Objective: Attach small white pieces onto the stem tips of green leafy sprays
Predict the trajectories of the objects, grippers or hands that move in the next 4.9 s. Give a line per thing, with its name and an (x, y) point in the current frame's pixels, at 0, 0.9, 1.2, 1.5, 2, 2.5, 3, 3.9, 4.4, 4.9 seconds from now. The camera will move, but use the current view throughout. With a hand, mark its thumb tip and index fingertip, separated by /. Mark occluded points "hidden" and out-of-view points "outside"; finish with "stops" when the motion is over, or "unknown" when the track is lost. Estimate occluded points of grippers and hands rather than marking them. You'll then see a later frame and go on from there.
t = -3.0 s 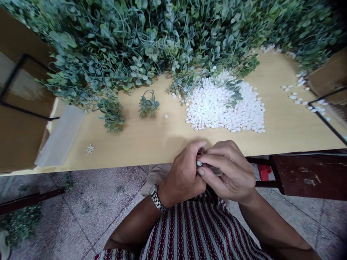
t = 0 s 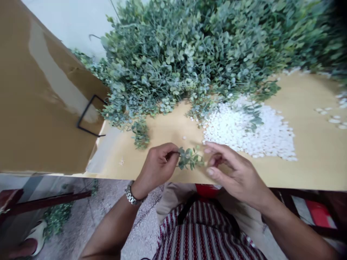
green leafy sprig: (189, 157) (197, 170) (193, 170) (186, 173) (179, 170) (186, 177) (207, 182) (213, 183) (214, 181) (214, 180)
small white bud: (184, 137) (184, 137) (184, 137) (184, 137) (185, 139) (187, 142) (216, 167) (223, 172) (221, 171) (219, 168)
left hand: (177, 155)/(181, 160) (199, 171)/(202, 163) (191, 167)/(191, 160) (182, 162)/(182, 162) (175, 157)/(174, 158) (183, 163)/(183, 158) (205, 168)/(208, 169) (214, 173)/(219, 175) (215, 171)/(219, 172) (214, 169)/(217, 170)
right hand: (211, 169)/(207, 148) (207, 167)/(204, 172) (202, 168)/(194, 165) (198, 169)/(189, 164) (184, 138)/(184, 141) (189, 141)/(186, 144) (216, 166)/(216, 166) (223, 170)/(221, 170) (221, 168)/(221, 169) (219, 166)/(219, 168)

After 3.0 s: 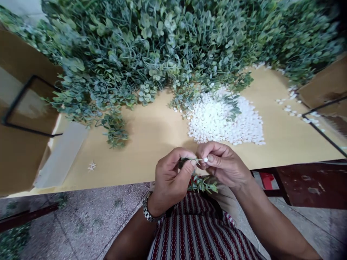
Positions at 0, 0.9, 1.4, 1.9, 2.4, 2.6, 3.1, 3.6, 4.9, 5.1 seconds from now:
green leafy sprig: (197, 178) (202, 178) (203, 175) (203, 174) (197, 175) (195, 166) (197, 169) (199, 164) (200, 160) (193, 156)
small white bud: (205, 160) (211, 163) (209, 163) (207, 160) (199, 152) (187, 143) (200, 164) (197, 162) (194, 155) (183, 149)
left hand: (194, 162)/(197, 163) (202, 167)/(208, 168) (203, 164)/(208, 164) (202, 161)/(205, 163) (197, 155)/(195, 155) (187, 145)/(183, 146) (202, 174)/(207, 168) (198, 165)/(203, 167) (201, 161)/(201, 153) (196, 157)/(192, 147)
right hand: (205, 159)/(205, 159) (211, 161)/(209, 162) (209, 160)/(208, 161) (207, 158)/(206, 160) (214, 158)/(210, 150) (210, 174)/(206, 164) (211, 168)/(207, 169) (207, 167)/(206, 164) (205, 168)/(207, 171) (211, 165)/(216, 169)

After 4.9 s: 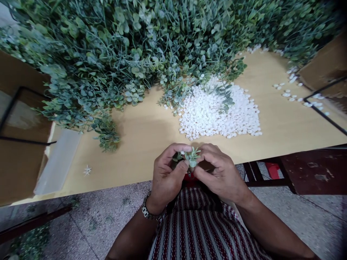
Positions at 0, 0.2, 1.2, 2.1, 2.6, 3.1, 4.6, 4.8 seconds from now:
green leafy sprig: (189, 157) (181, 154) (185, 161) (189, 157) (190, 157) (190, 156) (198, 164) (197, 164)
small white bud: (182, 153) (169, 148) (177, 155) (179, 154) (182, 155) (183, 157) (193, 158) (191, 156)
small white bud: hidden hidden hidden (197, 150) (199, 148) (197, 149) (204, 154) (203, 154)
left hand: (190, 159)/(189, 150) (183, 156)/(179, 146) (187, 159)/(188, 161) (191, 154)/(190, 153) (192, 155)/(193, 154) (191, 157)/(192, 156) (198, 159)/(203, 159) (198, 157)/(202, 158)
right hand: (197, 165)/(197, 168) (202, 162)/(206, 166) (199, 139)/(196, 142) (200, 153)/(199, 152) (200, 152)/(201, 151) (200, 153)/(201, 152) (207, 160)/(204, 158) (206, 160)/(204, 159)

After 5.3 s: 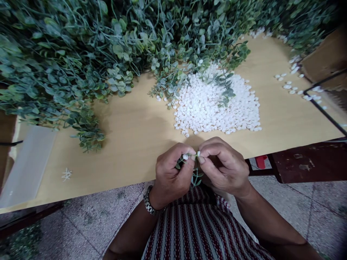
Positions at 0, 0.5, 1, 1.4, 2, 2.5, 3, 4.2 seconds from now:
green leafy sprig: (192, 167) (191, 169) (191, 167) (180, 157) (170, 155) (168, 161) (172, 161) (175, 162)
small white bud: (185, 157) (179, 153) (180, 155) hidden hidden hidden hidden hidden
small white bud: (198, 154) (195, 155) (195, 154) (189, 147) (176, 149) (175, 149) (179, 150) (182, 154)
small white bud: hidden hidden hidden hidden (189, 133) (188, 153) (186, 162) (188, 166)
left hand: (194, 157)/(197, 159) (193, 156)/(194, 157) (194, 159)/(193, 155) (185, 171)/(188, 157) (174, 164)/(179, 166) (175, 161)/(178, 161) (180, 164)/(186, 168) (183, 164)/(186, 173)
right hand: (201, 160)/(200, 160) (209, 157)/(204, 152) (197, 163)/(199, 163) (195, 160)/(199, 163) (191, 140)/(190, 140) (188, 150)/(187, 152) (185, 158)/(185, 159) (185, 161)/(189, 161)

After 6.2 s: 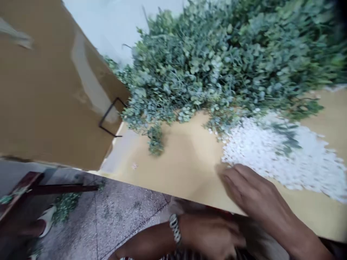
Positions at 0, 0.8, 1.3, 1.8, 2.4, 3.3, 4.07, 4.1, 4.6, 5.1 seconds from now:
green leafy sprig: (155, 135) (173, 147) (198, 155) (268, 195) (271, 211) (253, 220) (254, 206) (254, 206) (253, 206) (244, 231)
green leafy sprig with looped stem: (156, 145) (169, 160) stops
small white bud: hidden hidden hidden hidden hidden (276, 204) (263, 206) (262, 206) (259, 206) (255, 203)
left hand: (248, 233)/(246, 235) (165, 143)/(175, 131) (188, 149)/(199, 148) (253, 200)/(265, 203) (280, 213)/(286, 177) (263, 204)/(273, 209) (253, 202)/(261, 212) (253, 202)/(261, 212) (250, 201)/(258, 214) (251, 199)/(255, 213)
right hand: (228, 178)/(223, 179) (226, 181)/(224, 183) (234, 180)/(230, 178) (295, 209)/(301, 215) (283, 194)/(287, 203) (278, 202)/(275, 203) (262, 201)/(263, 205) (262, 201)/(263, 205) (262, 203)/(263, 206) (258, 199)/(261, 201)

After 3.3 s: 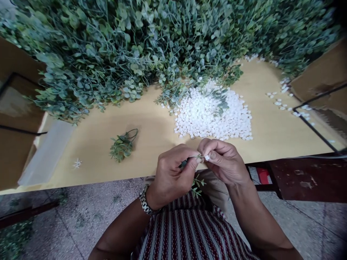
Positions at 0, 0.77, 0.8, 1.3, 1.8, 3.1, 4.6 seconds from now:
green leafy sprig: (194, 176) (195, 165) (195, 165) (194, 165) (188, 186) (166, 170) (164, 166)
small white bud: (207, 157) (201, 162) (201, 162) (198, 164) (195, 162) (166, 164) (160, 164)
left hand: (199, 160)/(205, 162) (194, 162)/(199, 168) (193, 162)/(199, 167) (192, 161)/(198, 169) (192, 160)/(196, 169) (178, 167)/(173, 168) (172, 160)/(171, 165)
right hand: (208, 155)/(207, 157) (200, 158)/(201, 161) (200, 159)/(201, 161) (199, 160)/(201, 162) (196, 158)/(200, 159) (180, 170)/(173, 164) (183, 146)/(181, 148)

